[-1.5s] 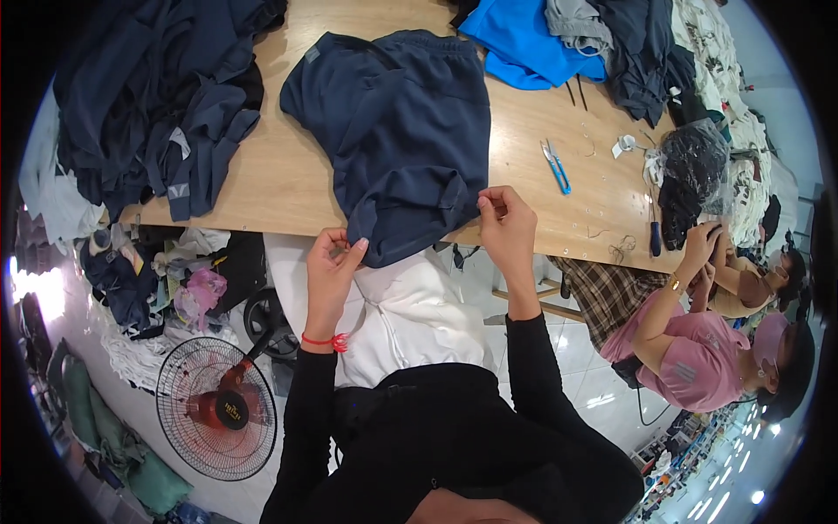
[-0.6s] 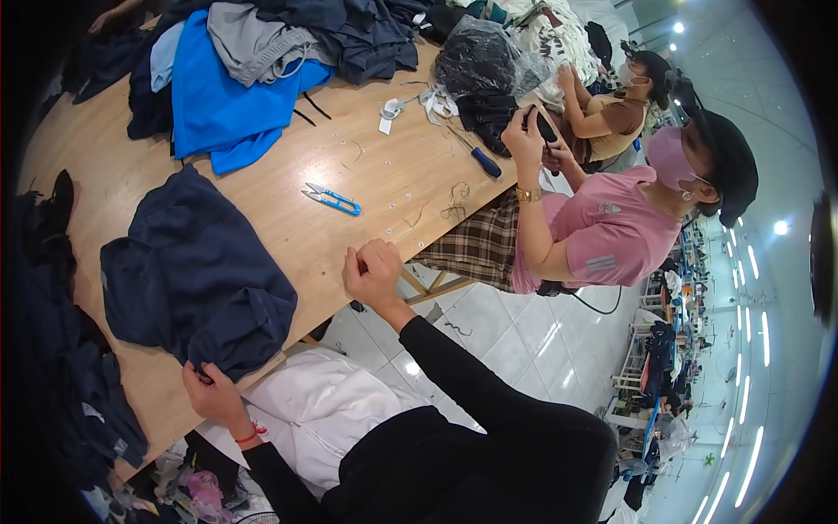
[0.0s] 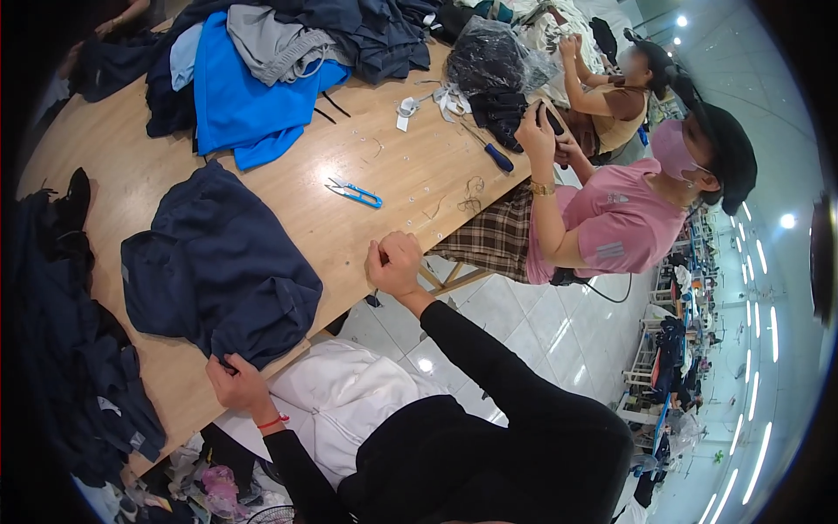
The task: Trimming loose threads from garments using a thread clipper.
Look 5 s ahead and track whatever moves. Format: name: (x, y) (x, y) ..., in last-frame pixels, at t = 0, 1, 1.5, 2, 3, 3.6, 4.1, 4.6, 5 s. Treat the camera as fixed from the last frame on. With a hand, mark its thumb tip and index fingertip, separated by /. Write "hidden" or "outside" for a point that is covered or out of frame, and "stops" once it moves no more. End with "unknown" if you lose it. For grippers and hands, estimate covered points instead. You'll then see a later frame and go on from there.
navy blue shorts: (225, 269) (221, 260) (218, 264) (218, 264) (219, 264) (218, 278) (215, 280) (195, 311) (232, 300)
left hand: (225, 356)/(215, 353) (224, 349)/(211, 344) (220, 350)/(206, 343) (221, 351)/(207, 344) (222, 352)/(208, 346) (234, 392)/(228, 394) (243, 396)/(236, 386) (189, 426)/(173, 413) (274, 409)/(254, 399)
right hand: (375, 241)/(386, 256) (372, 243)/(383, 257) (371, 244)/(380, 255) (373, 244)/(383, 257) (369, 243)/(379, 256) (294, 292)/(298, 278) (282, 306)/(282, 296) (314, 274)/(299, 262) (353, 318)/(347, 296)

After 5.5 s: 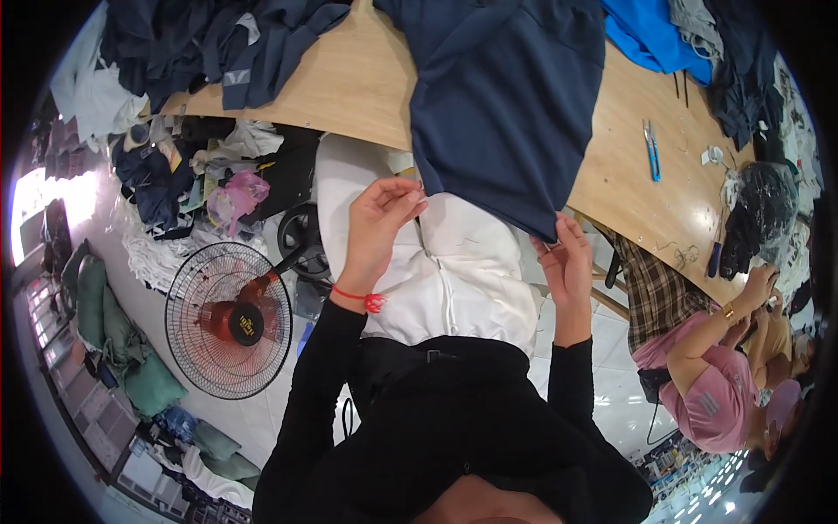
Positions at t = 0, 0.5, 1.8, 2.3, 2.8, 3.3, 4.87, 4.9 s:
navy blue shorts: (504, 98) (505, 90) (486, 53) (496, 61) (500, 68) (515, 109) stops
left hand: (412, 192)/(411, 180) (435, 199)/(432, 181) (423, 175)/(421, 171) (456, 180)/(456, 151) (429, 162)/(428, 130) (406, 145)/(396, 117) (380, 125)/(414, 101) (380, 125)/(413, 101)
right hand: (558, 225)/(557, 212) (553, 221)/(569, 207) (527, 161)/(522, 163) (523, 171)/(513, 173) (558, 161)/(582, 142) (601, 192)/(602, 172) (597, 176)/(597, 167) (597, 176)/(598, 167)

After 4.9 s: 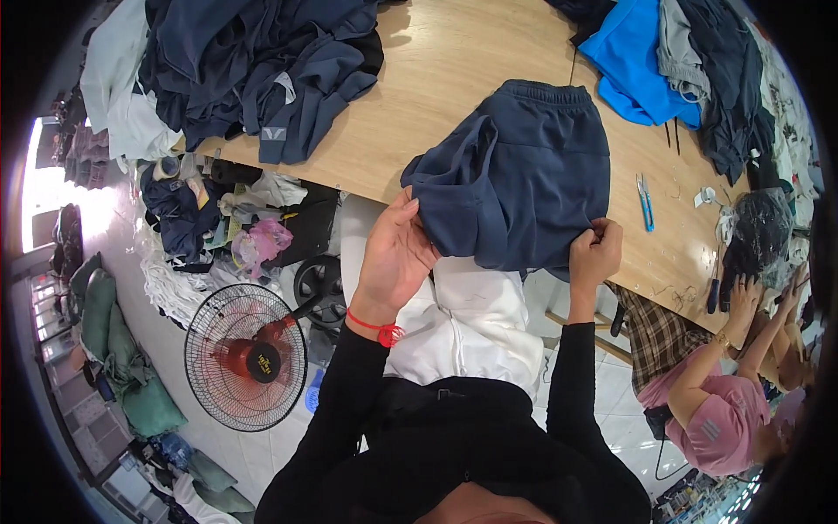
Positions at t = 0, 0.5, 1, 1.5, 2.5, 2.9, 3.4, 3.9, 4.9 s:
navy blue shorts: (517, 177) (517, 177) (520, 177) (528, 173) (495, 244) (555, 311) (566, 304) (564, 139) (506, 95)
left hand: (407, 197)/(435, 176) (411, 200)/(440, 176) (466, 245)/(459, 237) (462, 196)/(460, 172) (457, 227)/(463, 201) (478, 283)/(510, 256) (460, 307)/(466, 275) (360, 24)/outside (463, 175)/(445, 135)
right hand: (596, 234)/(596, 225) (596, 234)/(597, 226) (594, 236)/(595, 227) (593, 232)/(594, 224) (538, 218)/(542, 196) (602, 343)/(609, 325) (632, 336)/(650, 326) (720, 176)/(728, 163) (555, 217)/(581, 191)

